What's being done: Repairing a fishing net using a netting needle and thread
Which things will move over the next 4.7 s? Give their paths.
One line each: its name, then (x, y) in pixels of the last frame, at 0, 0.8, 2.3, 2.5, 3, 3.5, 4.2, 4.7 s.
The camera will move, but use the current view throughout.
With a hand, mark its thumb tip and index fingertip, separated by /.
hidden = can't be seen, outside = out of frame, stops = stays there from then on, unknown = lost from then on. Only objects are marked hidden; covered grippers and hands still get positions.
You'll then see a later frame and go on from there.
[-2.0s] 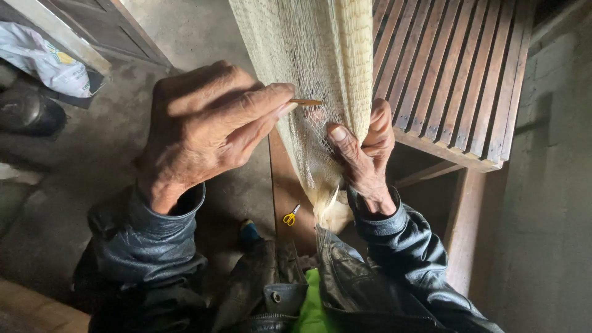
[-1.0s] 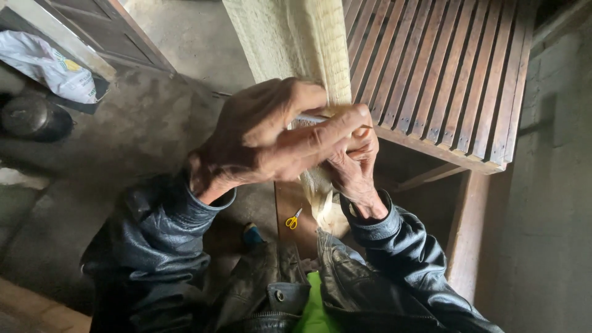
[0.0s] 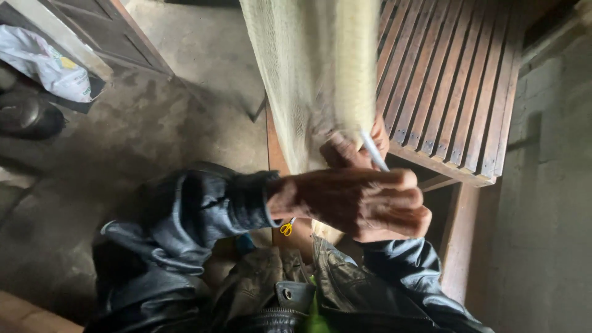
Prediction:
cream fishing net: (322, 83) (334, 84) (328, 91) (328, 91) (332, 92) (330, 90) (320, 84) (320, 87)
netting needle wound with white thread: (377, 155) (247, 161) hidden hidden hidden (250, 167) hidden hidden
left hand: (412, 220)/(404, 217) (194, 155)/(201, 140) (245, 144)/(239, 137) (239, 147)/(231, 143) (260, 145)/(252, 140) (274, 139)/(269, 135) (284, 137)/(279, 134) (284, 135)/(281, 136)
right hand: (337, 116)/(355, 106) (384, 119)/(397, 113) (382, 112)/(394, 105) (402, 108)/(410, 95) (364, 136)/(376, 96) (353, 138)/(372, 90) (343, 140)/(349, 94) (334, 142)/(344, 99)

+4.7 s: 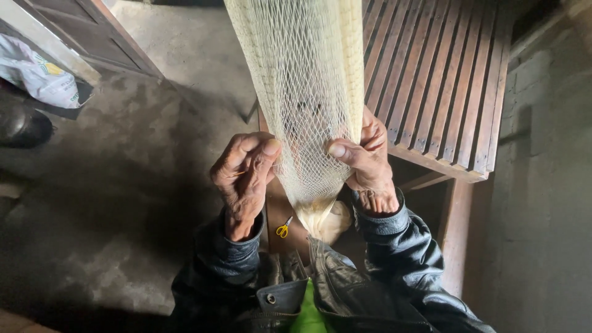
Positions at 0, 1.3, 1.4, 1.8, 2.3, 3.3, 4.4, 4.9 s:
netting needle wound with white thread: hidden (250, 201) (246, 208) (245, 218) (256, 170) (255, 152) (241, 168) (245, 165)
left hand: (272, 142)/(270, 142) (220, 196)/(255, 200) (214, 200)/(247, 200) (239, 218)/(255, 224) (282, 157)/(275, 144) (298, 131)/(288, 118) (290, 144)/(281, 133) (279, 149)/(280, 136)
right hand: (323, 149)/(331, 105) (322, 143)/(332, 119) (325, 133)/(330, 121) (322, 124)/(323, 115) (313, 138)/(318, 114) (301, 142)/(310, 126) (329, 146)/(335, 116) (340, 143)/(334, 111)

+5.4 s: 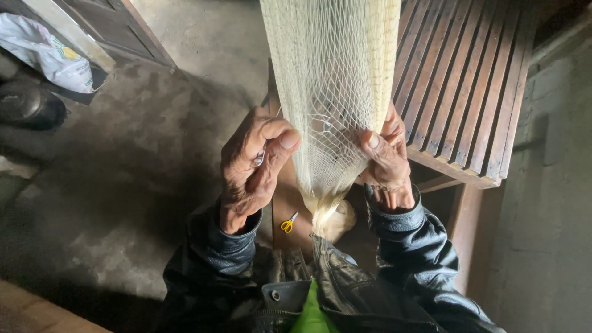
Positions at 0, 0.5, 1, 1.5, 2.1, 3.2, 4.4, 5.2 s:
netting needle wound with white thread: (259, 158) (248, 165) (245, 162) (248, 161) (259, 151) (278, 133) (252, 161) (258, 195)
left hand: (294, 139)/(297, 136) (261, 189)/(252, 127) (282, 147)/(277, 135) (285, 144)/(284, 139) (286, 146)/(287, 124) (310, 113)/(322, 113) (290, 133)/(286, 128) (245, 173)/(274, 166)
right hand: (360, 138)/(363, 91) (352, 135)/(353, 98) (356, 122)/(380, 103) (348, 138)/(342, 128) (351, 134)/(414, 81) (342, 134)/(337, 124) (340, 138)/(348, 119) (337, 141)/(352, 117)

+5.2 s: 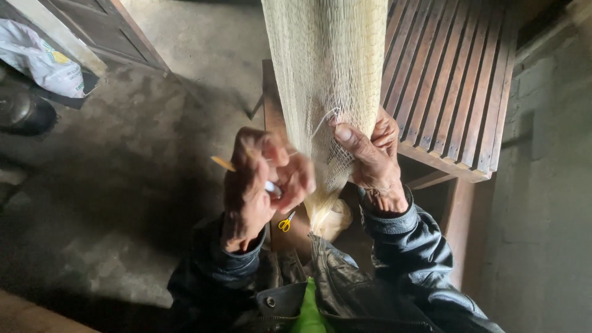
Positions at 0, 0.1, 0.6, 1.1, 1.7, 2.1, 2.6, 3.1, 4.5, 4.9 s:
cream fishing net: (329, 93) (329, 93) (324, 92) (318, 88) (315, 84) (316, 78) stops
netting needle wound with white thread: (259, 180) (260, 171) (254, 157) (275, 162) (291, 195) (299, 169) (317, 170) (316, 165) (313, 164) (313, 158)
left hand: (246, 158)/(274, 154) (242, 151)/(271, 144) (225, 126)/(261, 136) (258, 134)/(295, 141) (278, 148)/(291, 143) (290, 148)/(300, 137) (315, 152)/(327, 146) (315, 150)/(323, 141) (307, 141)/(319, 138) (307, 134)/(319, 132)
right hand: (333, 131)/(347, 107) (329, 128)/(344, 102) (319, 124)/(326, 104) (312, 122)/(318, 109) (308, 123)/(314, 101) (310, 116)/(313, 106) (309, 113)/(310, 99) (316, 111)/(315, 98) (321, 111)/(317, 99) (324, 112)/(320, 104)

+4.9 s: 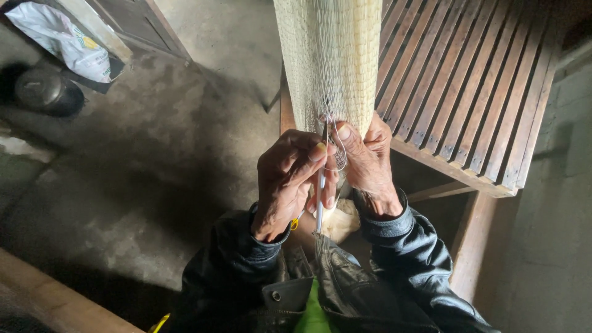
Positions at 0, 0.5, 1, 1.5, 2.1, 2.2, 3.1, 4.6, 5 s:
netting needle wound with white thread: (322, 176) (287, 166) (227, 151) (268, 168) (286, 130) (283, 129) (284, 134) (288, 193) (282, 150)
left hand: (317, 150)/(330, 148) (277, 158)/(286, 138) (211, 143)/(217, 126) (305, 163)/(313, 152) (289, 133)/(295, 120) (283, 130)/(294, 120) (292, 133)/(298, 119) (279, 223)/(311, 178) (293, 156)/(297, 139)
right hand: (337, 127)/(333, 118) (339, 126)/(337, 102) (337, 138)/(336, 126) (338, 139)/(335, 126) (338, 142)/(335, 117) (337, 141)/(334, 120) (335, 140)/(329, 117) (341, 135)/(334, 111) (338, 139)/(335, 108)

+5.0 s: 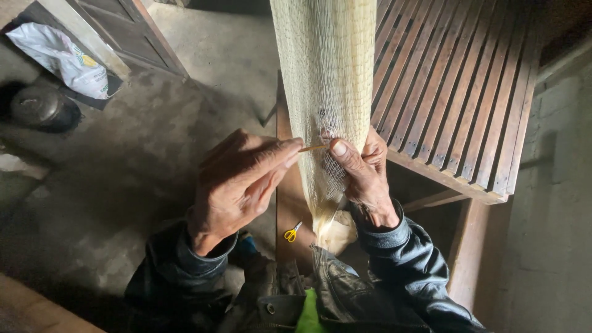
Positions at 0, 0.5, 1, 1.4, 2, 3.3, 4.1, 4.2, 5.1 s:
netting needle wound with white thread: (282, 155) (283, 147) (283, 153) (286, 149) (285, 150) (287, 148) (296, 137) (295, 136) (298, 132)
left hand: (293, 161)/(297, 144) (290, 148)/(294, 132) (293, 156)/(298, 140) (299, 150)/(302, 134) (300, 151)/(303, 134) (310, 151)/(310, 132) (314, 139)/(311, 125) (313, 138)/(310, 125) (314, 134)/(311, 119)
right hand: (335, 145)/(331, 117) (333, 148)/(330, 127) (332, 147)/(330, 130) (334, 148)/(334, 128) (332, 149)/(332, 128) (336, 152)/(335, 126) stops

